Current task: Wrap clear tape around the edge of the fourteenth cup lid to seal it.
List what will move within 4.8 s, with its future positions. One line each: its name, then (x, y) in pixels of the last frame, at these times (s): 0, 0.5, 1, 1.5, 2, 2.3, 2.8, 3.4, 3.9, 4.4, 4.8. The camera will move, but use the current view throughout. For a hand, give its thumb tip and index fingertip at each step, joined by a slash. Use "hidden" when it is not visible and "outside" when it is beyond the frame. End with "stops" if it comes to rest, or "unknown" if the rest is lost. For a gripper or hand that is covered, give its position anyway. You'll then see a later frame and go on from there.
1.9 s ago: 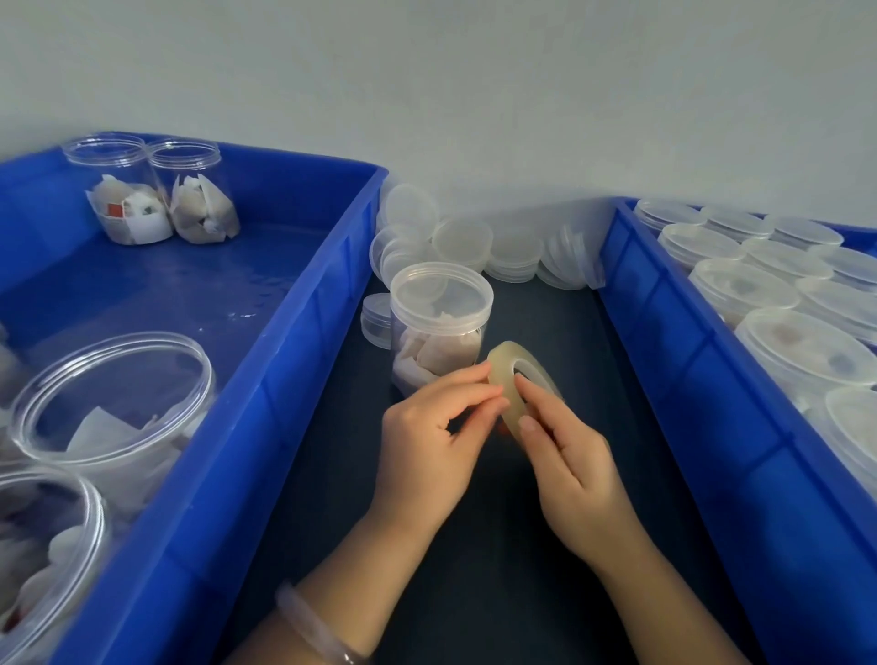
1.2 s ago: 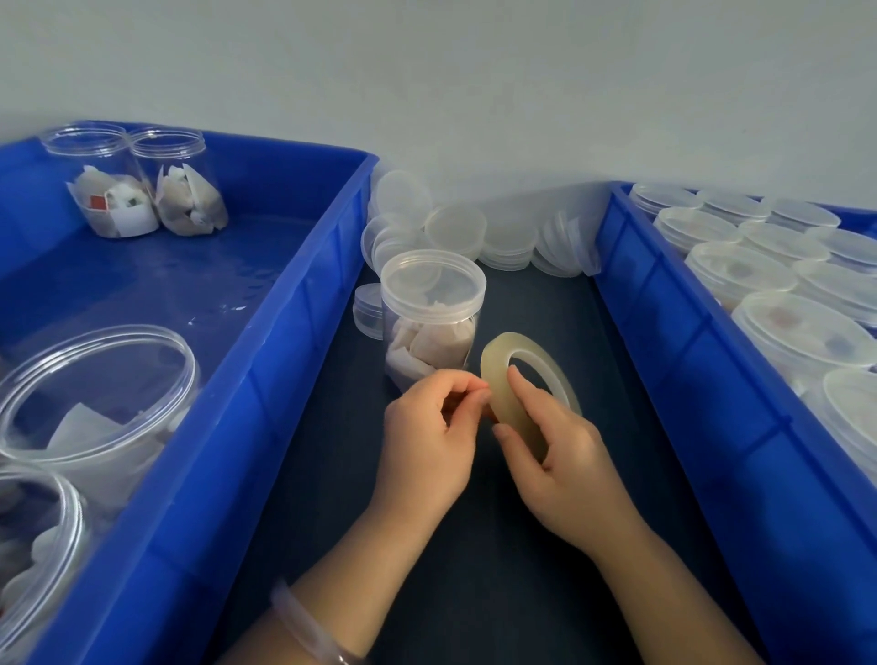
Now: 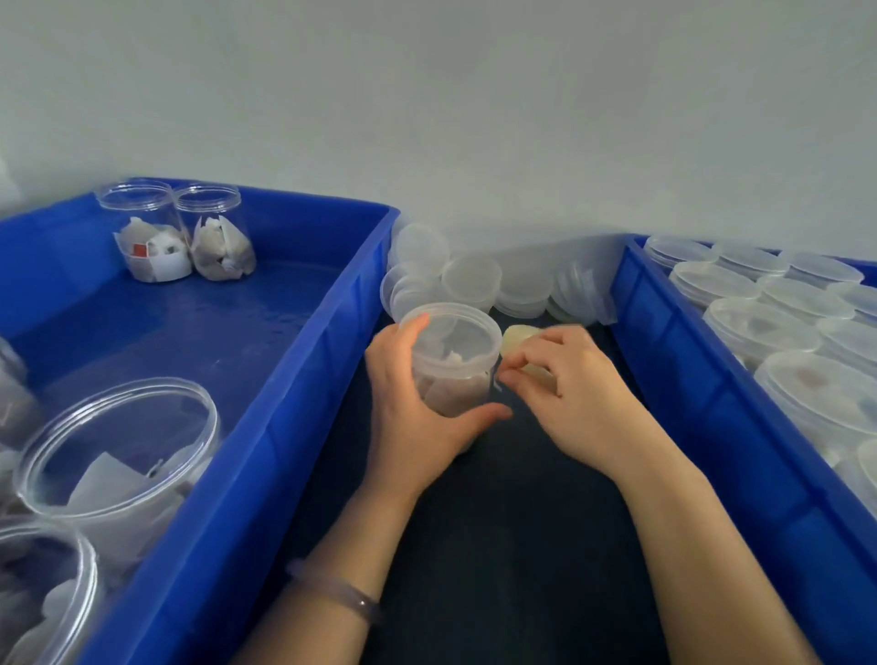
roll of clear tape: (532, 357) (532, 382) (531, 372) (539, 405) (549, 444) (541, 392) (541, 395) (582, 442) (558, 430) (598, 439) (598, 426)
clear plastic cup of sachets: (451, 370) (454, 374) (454, 374) (466, 387) (449, 423) (441, 434) (449, 446) (471, 464) (451, 426) (467, 460) (476, 431)
left hand: (510, 416)/(433, 316) (516, 406)/(429, 325) (514, 397)/(433, 327) (523, 402)/(452, 328) (488, 402)/(435, 340) (459, 382)/(420, 346) (453, 386)/(432, 355) (473, 398)/(453, 362) (439, 376)/(439, 346) (445, 380)/(471, 372) (437, 369)/(447, 350)
right hand: (500, 369)/(495, 370) (489, 377)/(494, 386) (483, 370)/(489, 379) (499, 383)/(550, 344) (501, 410)/(515, 395) (501, 395)/(482, 365) (495, 387)/(486, 398) (489, 424)/(474, 380) (475, 434)/(463, 346) (528, 429)/(492, 348) (504, 414)/(480, 364)

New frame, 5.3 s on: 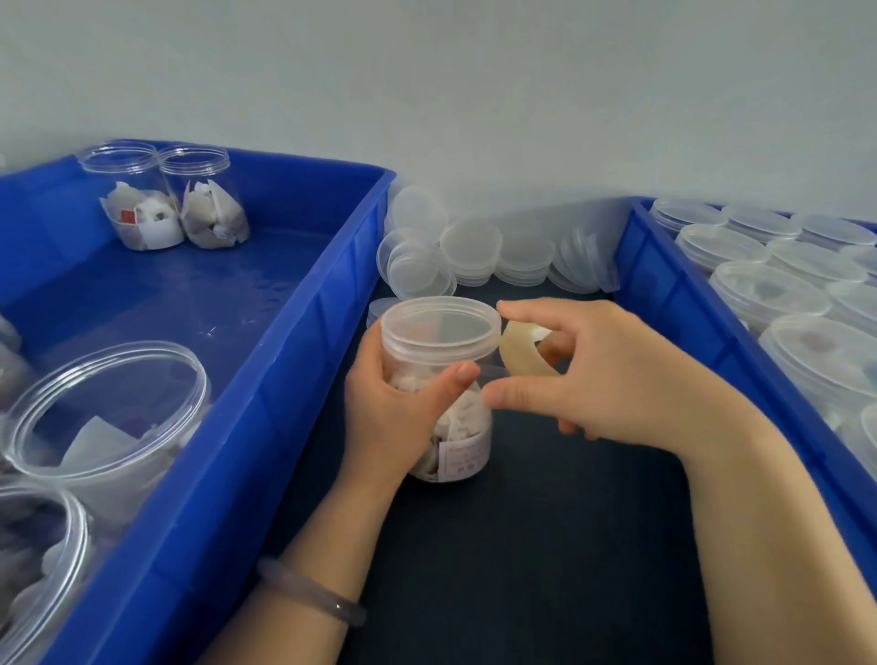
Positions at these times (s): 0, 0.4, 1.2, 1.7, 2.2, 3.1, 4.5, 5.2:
roll of clear tape: (541, 363) (543, 355) (563, 401) (582, 399) (579, 404) (569, 385) (553, 362) (553, 351)
clear plastic cup of sachets: (441, 389) (454, 406) (437, 395) (450, 418) (449, 393) (451, 404) (455, 383) (456, 383)
left hand: (475, 367)/(433, 314) (465, 376)/(448, 327) (444, 354)/(425, 321) (454, 367)/(455, 338) (464, 367)/(420, 297) (463, 357)/(434, 318) (513, 404)/(433, 295) (508, 385)/(520, 318)
right hand: (470, 401)/(458, 299) (498, 381)/(489, 304) (476, 438)/(457, 320) (499, 402)/(464, 338) (461, 376)/(446, 340) (477, 379)/(457, 330) (492, 380)/(481, 333) (504, 356)/(499, 320)

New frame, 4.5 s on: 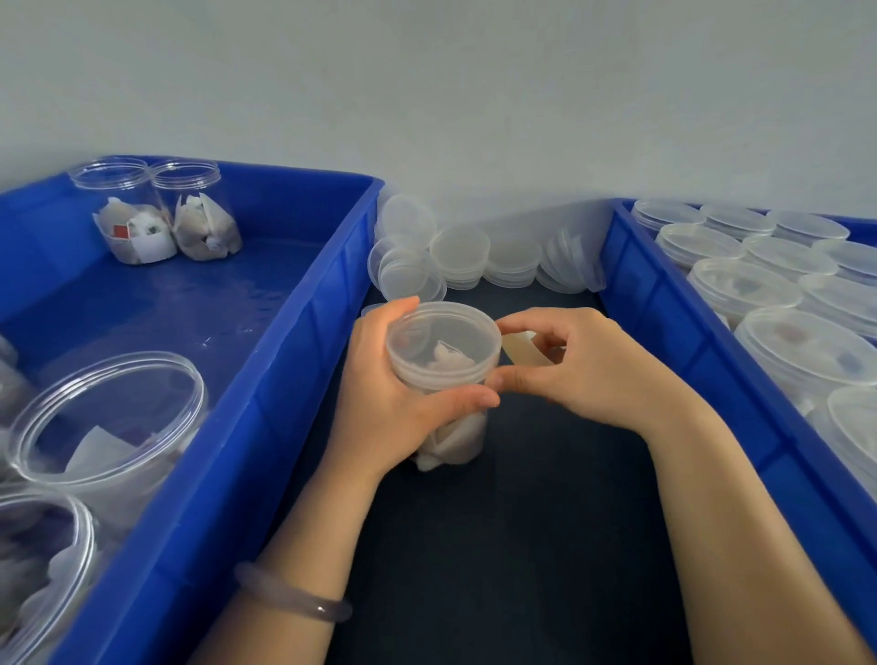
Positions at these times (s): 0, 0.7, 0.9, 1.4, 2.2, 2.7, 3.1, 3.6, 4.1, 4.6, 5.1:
roll of clear tape: (537, 359) (539, 350) (527, 350) (522, 363) (513, 383) (515, 371) (498, 386) (534, 400) (543, 407) stops
clear plastic cup of sachets: (445, 384) (447, 384) (440, 382) (449, 402) (451, 401) (450, 389) (449, 380) (438, 352) (430, 350) (434, 362) (429, 384)
left hand: (500, 401)/(422, 300) (496, 383)/(507, 319) (480, 358)/(500, 319) (497, 317)/(496, 324) (491, 345)/(494, 323) (504, 345)/(494, 334) (486, 342)/(481, 321) (412, 217)/(387, 197) (414, 325)/(413, 301) (404, 334)/(413, 316) (377, 331)/(418, 322)
right hand: (479, 378)/(468, 334) (492, 356)/(486, 322) (478, 361)/(484, 315) (491, 366)/(492, 329) (514, 393)/(483, 386) (518, 377)/(522, 355) (500, 398)/(498, 340) (462, 400)/(480, 371) (460, 351)/(484, 316) (482, 354)/(479, 353) (467, 354)/(475, 358)

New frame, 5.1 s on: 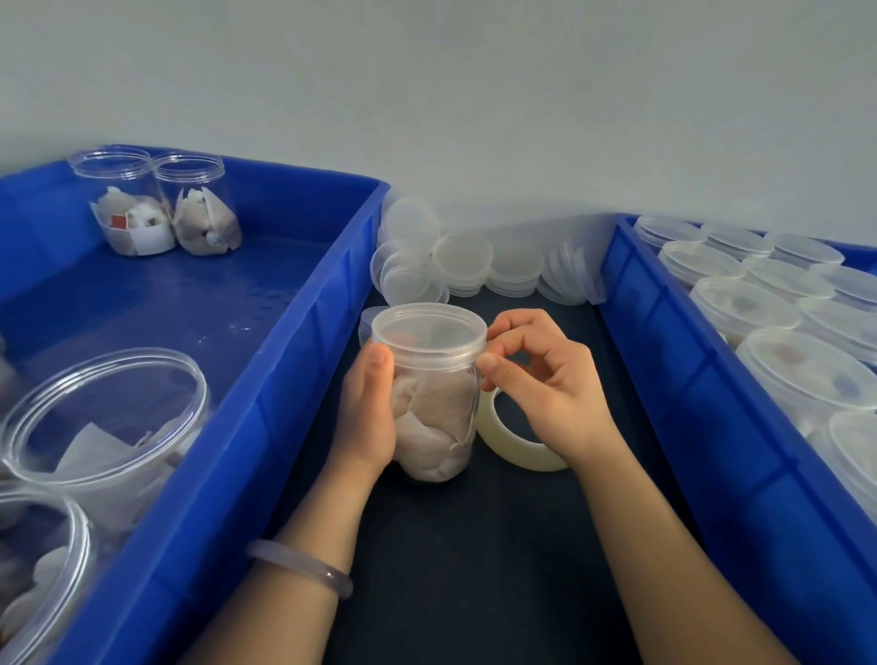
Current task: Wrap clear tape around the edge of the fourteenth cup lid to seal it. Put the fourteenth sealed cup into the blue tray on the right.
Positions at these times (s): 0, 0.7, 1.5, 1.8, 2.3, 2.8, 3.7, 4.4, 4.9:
clear plastic cup of sachets: (432, 391) (465, 393) (442, 406) (445, 405) (460, 397) outside outside outside outside
left hand: (386, 336)/(422, 328) (446, 357)/(440, 319) (407, 337)/(424, 311) (402, 343)/(428, 315) (421, 338)/(456, 321) outside outside (681, 231)/(710, 185) (176, 230)/(189, 176)
right hand: (473, 362)/(482, 367) (533, 297)/(475, 309) (481, 356)/(454, 314) (481, 349)/(451, 319) (488, 342)/(493, 301) outside outside (688, 231)/(688, 198) (175, 211)/(174, 192)

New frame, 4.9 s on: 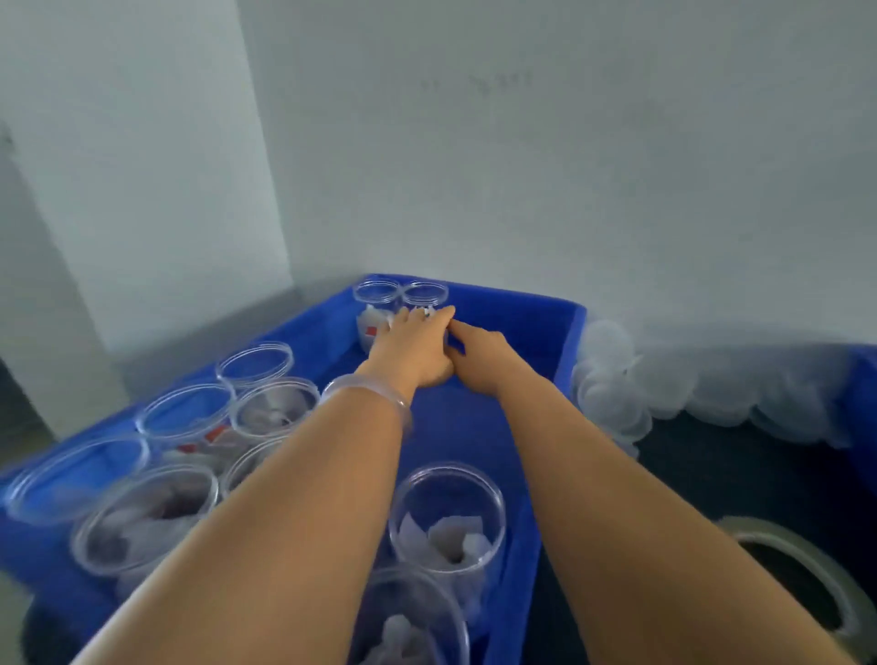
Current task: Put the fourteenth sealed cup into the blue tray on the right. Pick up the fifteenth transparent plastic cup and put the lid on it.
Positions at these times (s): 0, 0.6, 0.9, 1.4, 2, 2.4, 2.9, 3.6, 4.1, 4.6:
clear plastic cup of sachets: (258, 376) (301, 352) (501, 338) (721, 494) (645, 509) (674, 522) (686, 518) (688, 529) (681, 527) (703, 558)
translucent round plastic lid: hidden hidden hidden hidden hidden (658, 434) (745, 417) (700, 480) (686, 477) (712, 507)
left hand: (439, 355)/(448, 313) (333, 352)/(339, 349) (506, 294)/(522, 291) (639, 433)/(673, 449) (568, 451)/(609, 450) (593, 456)/(639, 459) (605, 442)/(657, 456) (610, 460)/(667, 469) (602, 448)/(674, 476) (626, 464)/(695, 493)
right hand: (445, 344)/(439, 326) (369, 391)/(373, 334) (478, 314)/(530, 269) (656, 509)/(729, 440) (613, 465)/(605, 420) (662, 497)/(648, 472) (774, 432)/(764, 426) (670, 520)/(666, 440) (654, 532)/(658, 437) (694, 565)/(670, 438)

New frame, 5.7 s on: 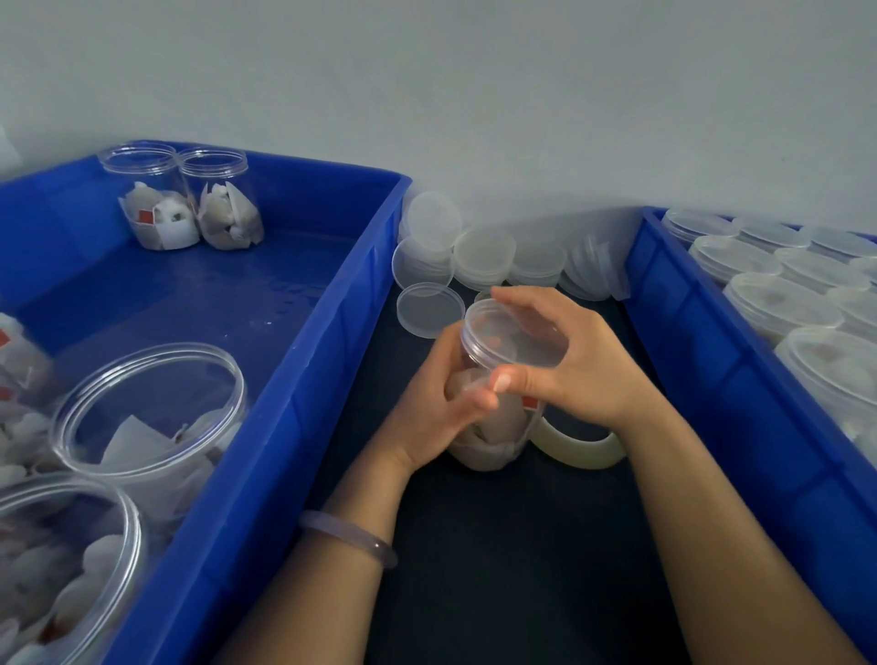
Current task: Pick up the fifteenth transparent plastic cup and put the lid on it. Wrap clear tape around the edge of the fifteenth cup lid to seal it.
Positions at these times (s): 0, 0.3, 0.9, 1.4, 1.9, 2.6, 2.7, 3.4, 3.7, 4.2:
roll of clear tape: (578, 425) (578, 425) (589, 413) (573, 425) (575, 409) (568, 419) (569, 420) (570, 428) (582, 417) (645, 295)
clear plastic cup of sachets: (497, 391) (496, 387) (475, 353) (483, 340) stops
translucent round plastic lid: (513, 336) (502, 334) (479, 307) (486, 297) stops
left hand: (530, 388)/(497, 321) (526, 416)/(491, 333) (500, 386)/(413, 306) (553, 439)/(534, 353) (535, 414)/(527, 361) (524, 420)/(528, 410) (523, 415)/(525, 392) (525, 418)/(523, 414) (531, 429)/(536, 436) (514, 324)/(465, 283)
right hand: (465, 382)/(481, 287) (455, 364)/(483, 281) (522, 435)/(548, 408) (553, 452)/(530, 426) (543, 437)/(546, 394) (528, 455)/(534, 406) (528, 453)/(535, 403) (527, 449)/(530, 385) (548, 432)/(544, 375) (575, 324)/(566, 326)

